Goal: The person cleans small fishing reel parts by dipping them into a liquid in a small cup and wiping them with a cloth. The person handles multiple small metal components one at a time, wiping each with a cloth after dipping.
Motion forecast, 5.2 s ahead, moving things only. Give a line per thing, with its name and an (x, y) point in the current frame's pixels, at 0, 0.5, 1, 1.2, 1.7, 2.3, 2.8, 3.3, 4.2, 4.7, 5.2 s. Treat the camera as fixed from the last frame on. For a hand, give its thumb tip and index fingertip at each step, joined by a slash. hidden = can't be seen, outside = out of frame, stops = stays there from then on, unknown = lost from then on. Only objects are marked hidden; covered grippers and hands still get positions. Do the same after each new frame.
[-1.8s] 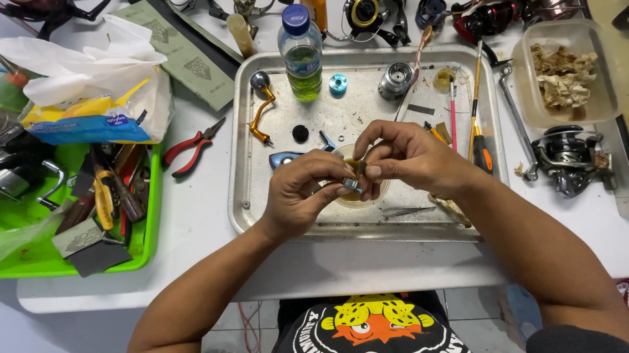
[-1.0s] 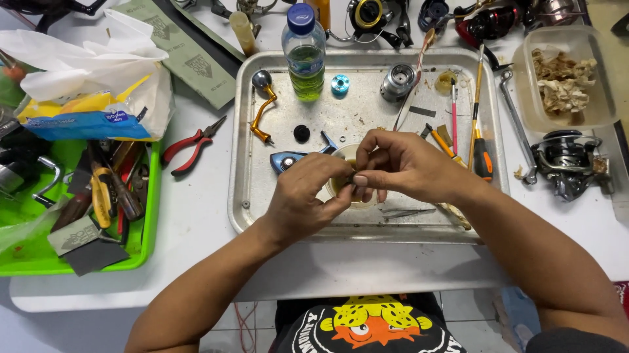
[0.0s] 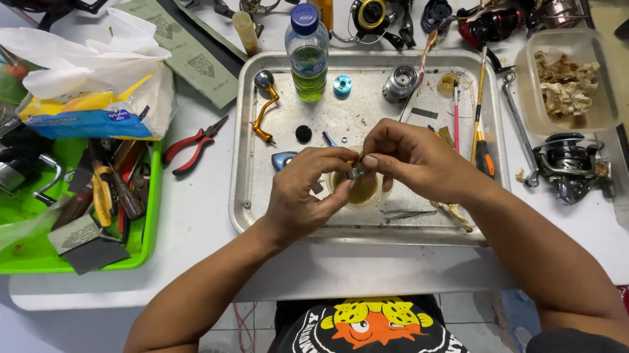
small dark piece of abrasive cloth: (360, 167) (354, 172) (352, 167) (352, 165) (349, 165) (366, 156) (352, 177) (349, 175) (349, 173) (367, 159) (352, 170)
left hand: (351, 177)/(350, 171) (355, 181)/(352, 175) (354, 180)/(350, 178) (355, 180)/(350, 177) (356, 180)/(352, 181) (360, 184)/(357, 184) (357, 183)/(352, 185) (356, 185)/(351, 187) (359, 187)/(353, 186) (354, 182)/(351, 181) (354, 183)/(350, 183)
right hand: (362, 164)/(361, 160) (356, 174)/(351, 164) (354, 171)/(349, 166) (353, 169)/(350, 162) (354, 168)/(353, 164) (370, 159)/(371, 158) (359, 179)/(357, 168) (354, 177)/(350, 166) (351, 170)/(348, 163) (370, 159)/(369, 158) (356, 174)/(355, 165)

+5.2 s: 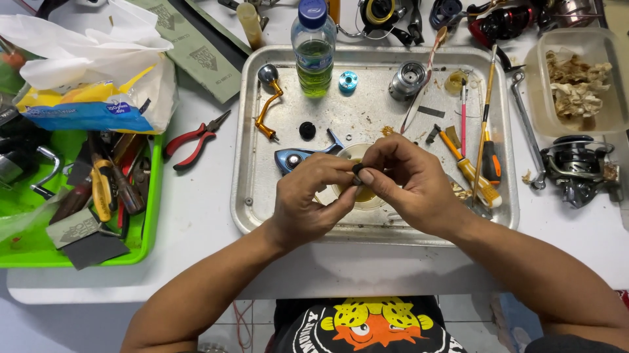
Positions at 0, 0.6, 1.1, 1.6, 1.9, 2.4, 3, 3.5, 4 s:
small blue and silver reel part: (357, 180) (361, 180) (362, 191) (358, 194) (359, 191) (360, 186) hidden hidden (363, 192)
small dark piece of abrasive cloth: (358, 170) (381, 160) (365, 185) (361, 191) (361, 188) (361, 183) (363, 190) stops
left hand: (359, 182)/(355, 182) (357, 185)/(354, 178) (361, 196)/(360, 184) (367, 196)/(369, 189) (367, 195)/(370, 192) (362, 189)/(362, 183) (363, 191)/(363, 189) stops
right hand: (362, 173)/(361, 164) (384, 157)/(383, 154) (370, 186)/(368, 179) (368, 192)/(368, 185) (368, 194)/(367, 184) (369, 186)/(366, 171) (367, 192)/(360, 174) (364, 196)/(358, 171) (367, 190)/(360, 168)

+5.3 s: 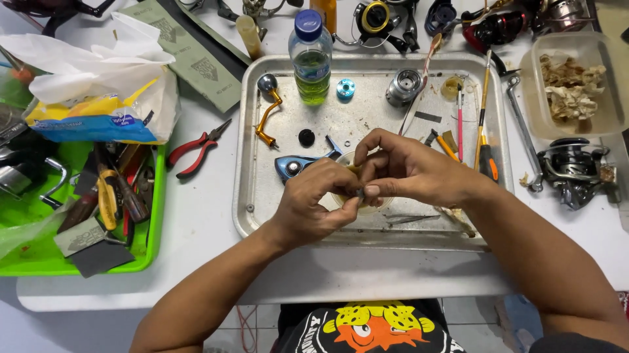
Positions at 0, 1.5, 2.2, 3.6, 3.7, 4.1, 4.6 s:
small dark piece of abrasive cloth: (362, 192) hidden (379, 178) (364, 203) (371, 196) (356, 204) (352, 211)
left hand: (361, 193)/(360, 190) (362, 195)/(362, 192) (355, 191)/(356, 180) (359, 208)/(362, 199) (355, 204)/(360, 195) (358, 206)/(359, 196) (360, 211)/(360, 203)
right hand: (363, 193)/(354, 167) (360, 197)/(350, 166) (380, 180)/(372, 168) (367, 202)/(370, 195) (373, 196)/(375, 188) (360, 203)/(362, 195) (360, 208)/(363, 197)

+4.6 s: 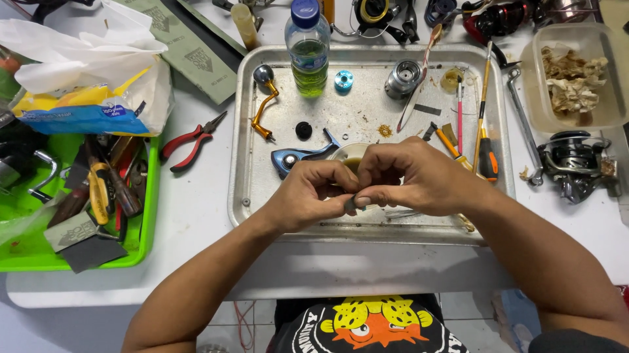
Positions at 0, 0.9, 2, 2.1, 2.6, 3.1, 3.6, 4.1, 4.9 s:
small blue and silver reel part: hidden hidden (359, 204) (362, 204) (360, 203) (356, 183) (354, 191) (356, 195) (355, 196)
small dark piece of abrasive cloth: (351, 204) (351, 202) (357, 201) (356, 200) (358, 201) (359, 175) (356, 188) (358, 193) (357, 194)
left hand: (358, 204)/(358, 197) (358, 202)/(358, 195) (358, 204)/(360, 197) (359, 205)/(360, 199) (360, 204)/(361, 198) (354, 191)/(353, 178) (354, 192)/(356, 184) (355, 190)/(359, 188) (359, 194)/(361, 190)
right hand: (358, 201)/(362, 190) (360, 193)/(367, 185) (363, 198)/(363, 188) (361, 200)/(362, 189) (364, 200)/(365, 190) (369, 176)/(367, 171) (359, 187)/(359, 181) (361, 189)/(361, 191) (361, 195)/(362, 192)

